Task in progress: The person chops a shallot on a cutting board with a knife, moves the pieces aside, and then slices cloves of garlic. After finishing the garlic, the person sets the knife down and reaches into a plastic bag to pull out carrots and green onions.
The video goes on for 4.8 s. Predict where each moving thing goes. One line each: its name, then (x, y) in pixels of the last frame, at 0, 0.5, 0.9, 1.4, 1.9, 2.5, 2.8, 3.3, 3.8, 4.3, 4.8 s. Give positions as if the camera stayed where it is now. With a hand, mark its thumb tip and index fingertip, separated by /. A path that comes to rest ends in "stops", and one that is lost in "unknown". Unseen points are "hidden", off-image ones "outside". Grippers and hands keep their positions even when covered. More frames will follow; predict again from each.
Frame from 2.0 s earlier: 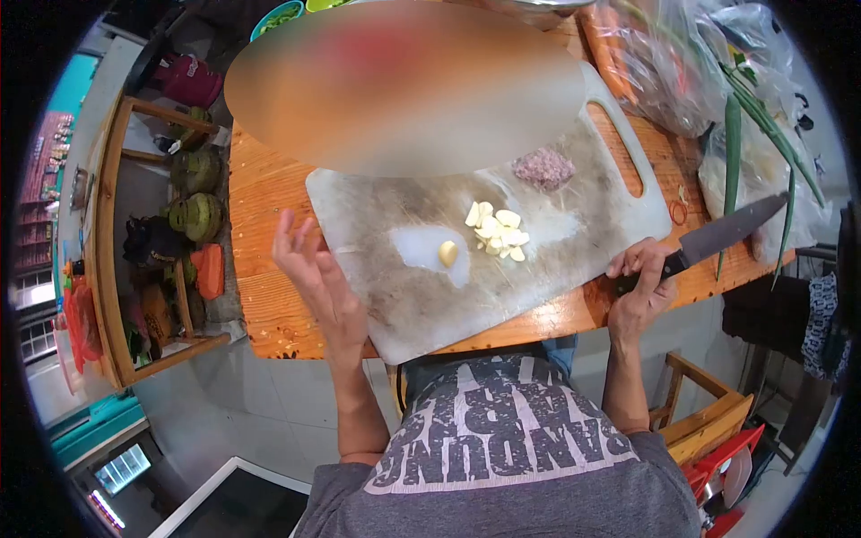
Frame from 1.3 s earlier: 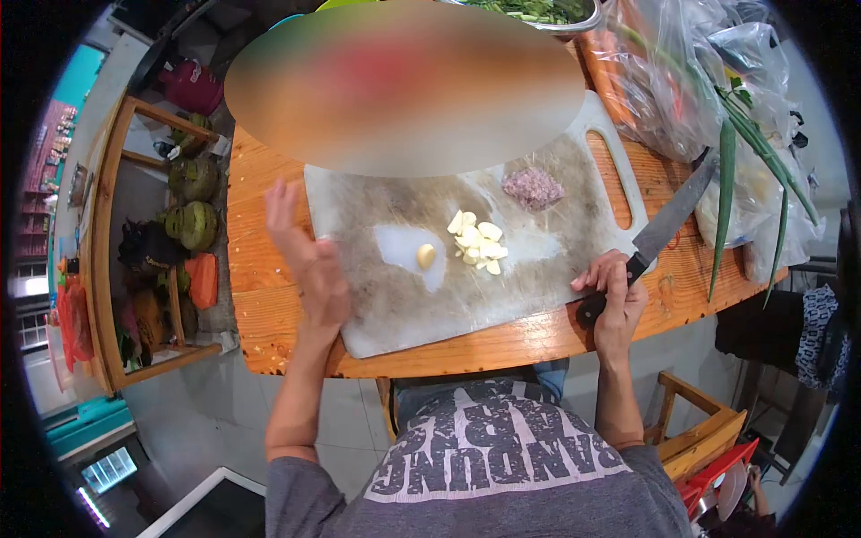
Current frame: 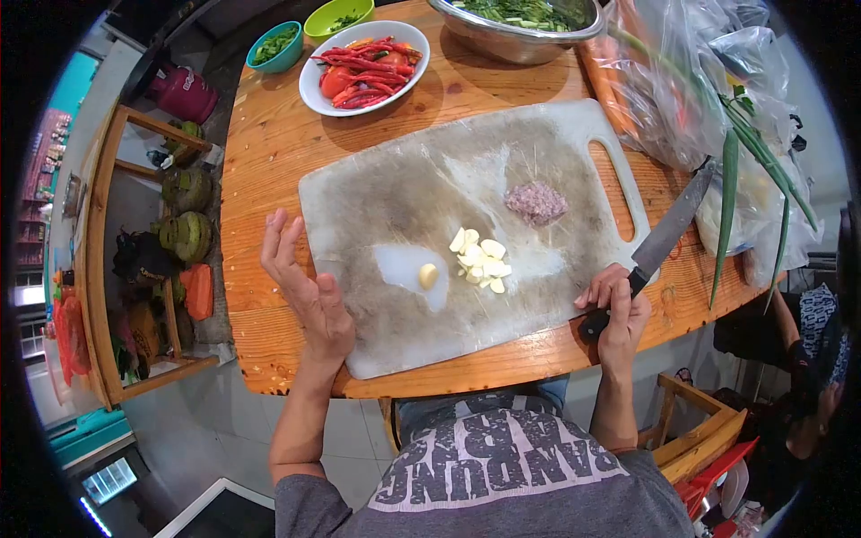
black-handled kitchen knife: (655, 249) (656, 238) (541, 309) (491, 307) (498, 304) (503, 306) (579, 273) (581, 254) (512, 288) (491, 304) (496, 303)
whole peeled garlic clove: (428, 274) (428, 274) (428, 274) (438, 281) (445, 280) (439, 279) (439, 279) (439, 279) (442, 278) (443, 273) (444, 271)
left hand: (324, 275)/(293, 217) (367, 257)/(352, 228) (427, 290)/(429, 272) (439, 299)/(439, 280) (449, 294)/(441, 268) (416, 276)/(415, 262) (415, 281)/(396, 263) (433, 284)/(416, 264) (448, 291)/(439, 268) (443, 286)/(437, 263) (444, 285)/(439, 257)
right hand: (619, 277)/(601, 306) (627, 266)/(603, 261) (545, 332)/(546, 298) (520, 342)/(505, 303) (527, 346)/(510, 307) (531, 346)/(518, 307) (562, 323)/(587, 279) (570, 301)/(591, 253) (541, 335)/(528, 294) (525, 350)/(505, 307) (530, 351)/(511, 308)

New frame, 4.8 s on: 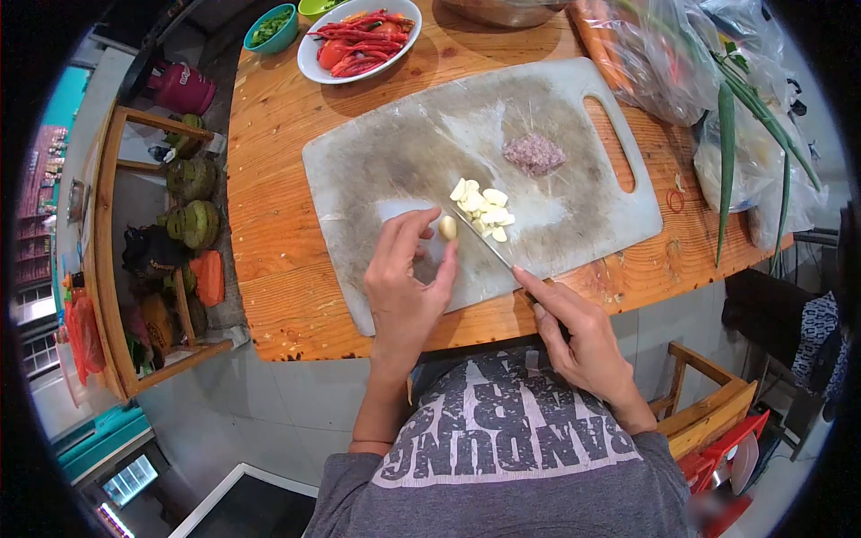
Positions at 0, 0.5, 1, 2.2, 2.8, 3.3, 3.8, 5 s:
black-handled kitchen knife: (503, 261) (503, 263) (512, 260) (505, 267) (535, 240) (559, 241) (696, 243) (709, 238)
whole peeled garlic clove: (448, 227) (448, 227) hidden (451, 228) (434, 214) stops
left hand: (448, 243)/(441, 213) (397, 236)/(403, 223) (461, 238)/(448, 187) (447, 241)/(443, 219) (434, 241)/(420, 209) (370, 266)/(360, 208) (318, 356)/(241, 329) unknown
right hand: (541, 312)/(519, 264) (536, 311)/(518, 264) (541, 311)/(527, 261) (541, 315)/(521, 269) (564, 310)/(557, 257) (579, 295)/(580, 243) (660, 286)/(687, 259) (674, 255)/(658, 256)

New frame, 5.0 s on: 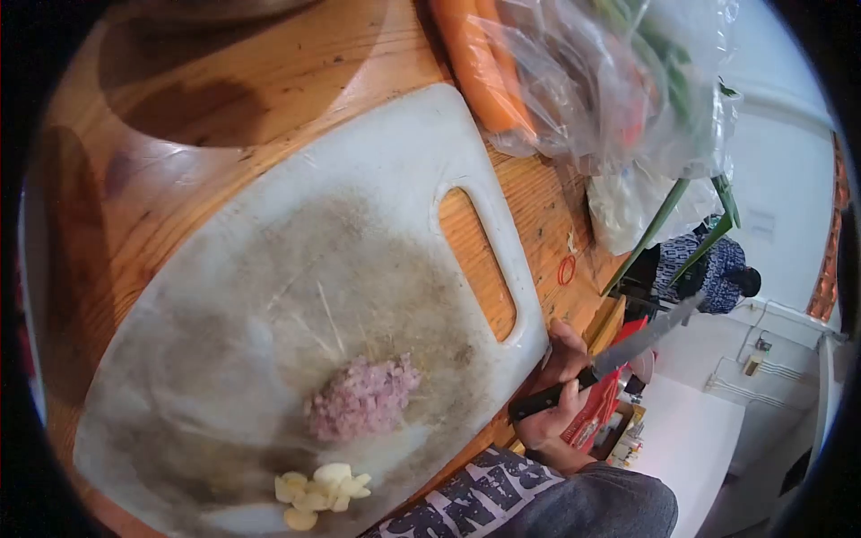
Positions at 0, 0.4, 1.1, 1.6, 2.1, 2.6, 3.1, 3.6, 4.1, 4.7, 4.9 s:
black-handled kitchen knife: (616, 356) (553, 246) (527, 230) (535, 239) (529, 233) (527, 233) (527, 229) (526, 225) (541, 244) (601, 357) (572, 298)
bunch of carrots: (482, 65) (482, 65) (482, 65) (482, 65) (482, 65) (490, 65) (489, 69) (499, 51) (634, 66) hidden hidden
clear plastic vegetable bag: (599, 81) (599, 81) (551, 39) (562, 26) (554, 22) (551, 26) (552, 27) (572, 32) (642, 69) (725, 185) (725, 185)
right hand: (576, 387)/(552, 369) (562, 295)/(577, 249) outside outside outside outside outside outside outside unknown

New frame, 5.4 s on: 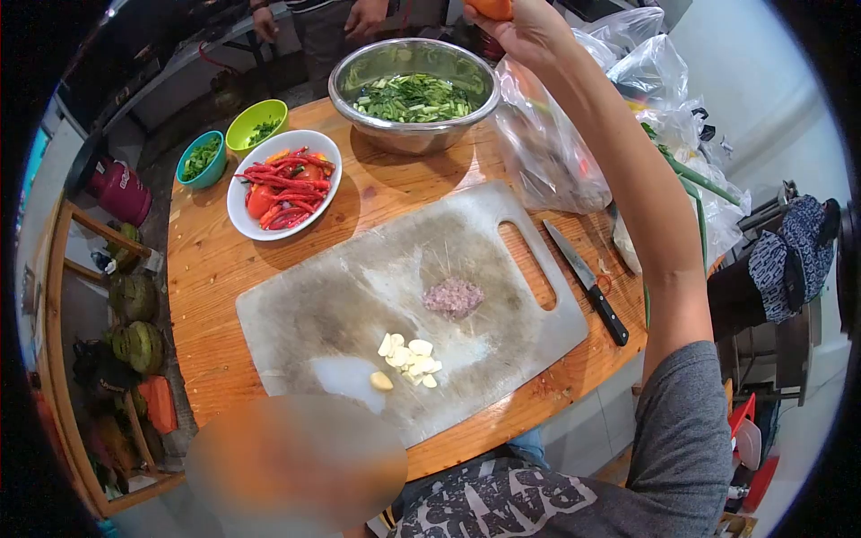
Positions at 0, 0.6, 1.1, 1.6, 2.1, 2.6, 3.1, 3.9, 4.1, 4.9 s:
bunch of carrots: (487, 7) outside hidden hidden hidden hidden hidden hidden hidden hidden
clear plastic vegetable bag: (549, 145) (549, 145) (549, 145) (557, 130) (554, 129) (555, 122) (551, 128) (555, 127) (566, 142) (552, 134)
left hand: (308, 450)/(274, 434) (308, 450)/(277, 434) (311, 447)/(277, 435) (309, 443)/(273, 433) (312, 441)/(279, 428) (313, 450)/(283, 435) (263, 396)/(232, 339) (437, 200)/(485, 135) (524, 129)/(556, 98) (503, 89)/(521, 61)
right hand: outside outside (597, 28)/(594, 46) (509, 76)/(515, 74) (518, 58)/(523, 57) (513, 55)/(518, 49) (515, 71)/(512, 57) (511, 47)/(523, 53) (503, 45)/(507, 52) (522, 59)/(518, 56)

